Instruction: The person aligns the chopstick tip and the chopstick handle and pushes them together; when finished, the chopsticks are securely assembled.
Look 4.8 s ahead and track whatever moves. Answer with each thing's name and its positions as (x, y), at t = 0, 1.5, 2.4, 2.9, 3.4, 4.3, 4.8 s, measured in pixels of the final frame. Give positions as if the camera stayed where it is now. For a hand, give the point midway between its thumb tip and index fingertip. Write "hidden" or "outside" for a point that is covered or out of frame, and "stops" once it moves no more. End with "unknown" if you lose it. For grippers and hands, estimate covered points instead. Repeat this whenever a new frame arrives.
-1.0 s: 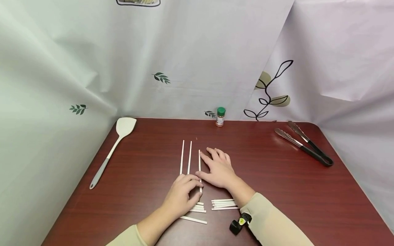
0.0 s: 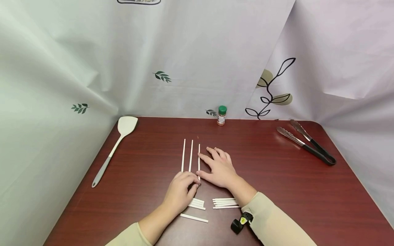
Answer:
left hand: (196, 186) (187, 182) (188, 180) (195, 185) (202, 199) (202, 207) (202, 206)

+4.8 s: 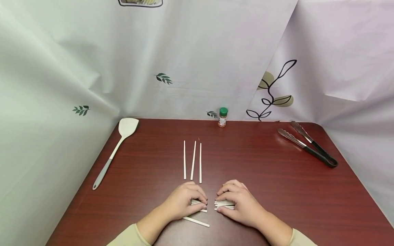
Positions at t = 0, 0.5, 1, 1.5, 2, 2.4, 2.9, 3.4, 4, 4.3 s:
white chopstick handle: (196, 202) (194, 193) (197, 196) (199, 200) (201, 199) stops
left hand: (204, 209) (202, 196) (204, 197) (207, 202) (208, 203) stops
right hand: (214, 209) (214, 205) (215, 201) (212, 205) (212, 204) (211, 205) (211, 205) (210, 205) (211, 202) (211, 201)

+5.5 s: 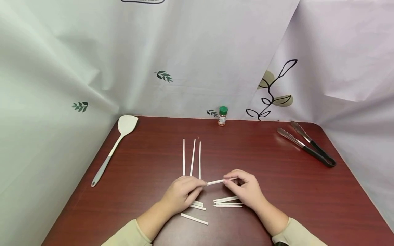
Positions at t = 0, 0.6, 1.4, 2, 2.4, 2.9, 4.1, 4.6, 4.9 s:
white chopstick handle: (207, 184) (213, 177) (213, 179) (203, 168) (202, 173) (201, 174) (204, 172) stops
white chopstick tip: (227, 180) (229, 161) (218, 154) (203, 153) stops
left hand: (203, 189) (210, 188) (212, 190) (210, 186) (206, 180) (200, 178) (203, 178) (204, 184) (201, 192)
right hand: (222, 182) (227, 158) (215, 151) (207, 162) (205, 165) (204, 168) (205, 168) (213, 183) (218, 192)

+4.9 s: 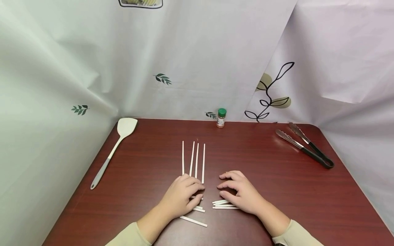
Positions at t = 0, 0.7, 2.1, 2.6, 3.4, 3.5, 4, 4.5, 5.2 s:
white chopstick tip: (222, 201) (222, 201) (226, 202) (226, 202) (228, 194) (229, 193) (226, 196) (224, 201) (221, 202)
left hand: (200, 194) (201, 203) (201, 207) (201, 206) (201, 201) (201, 199) (201, 199) (203, 202) (205, 203)
right hand: (217, 193) (220, 206) (220, 209) (220, 209) (223, 197) (223, 195) (218, 198) (215, 206) (213, 205)

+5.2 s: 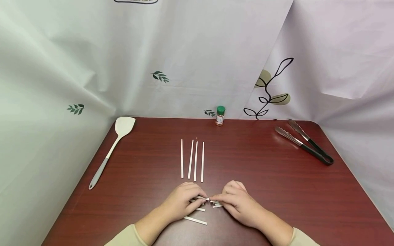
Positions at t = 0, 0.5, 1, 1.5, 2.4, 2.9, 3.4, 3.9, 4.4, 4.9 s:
white chopstick handle: (199, 197) (200, 198) (200, 198) (201, 198) (203, 195) (213, 188) (215, 193) (213, 188) (209, 180) (209, 176)
white chopstick tip: (220, 201) (220, 201) (218, 200) (218, 198) (218, 195) (233, 178) (223, 166) (213, 164) (210, 159) (210, 156)
left hand: (204, 201) (205, 203) (205, 203) (206, 201) (206, 199) (206, 196) (216, 204) (214, 195) (209, 192) (207, 189)
right hand: (212, 203) (212, 204) (212, 203) (213, 201) (214, 197) (225, 177) (221, 161) (208, 161) (205, 163) (204, 164)

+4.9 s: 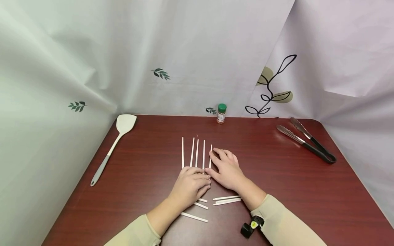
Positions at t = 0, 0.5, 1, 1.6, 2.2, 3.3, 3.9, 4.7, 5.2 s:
white chopstick tip: (226, 197) (226, 197) (226, 197) (226, 197) (226, 197) (226, 198) (226, 194) (223, 197) (218, 198)
left hand: (208, 187) (207, 184) (208, 183) (206, 188) (201, 204) (199, 207) (201, 208) (201, 203) (201, 202)
right hand: (205, 162) (206, 162) (208, 166) (211, 179) (214, 205) (216, 207) (215, 200) (212, 202) (208, 203)

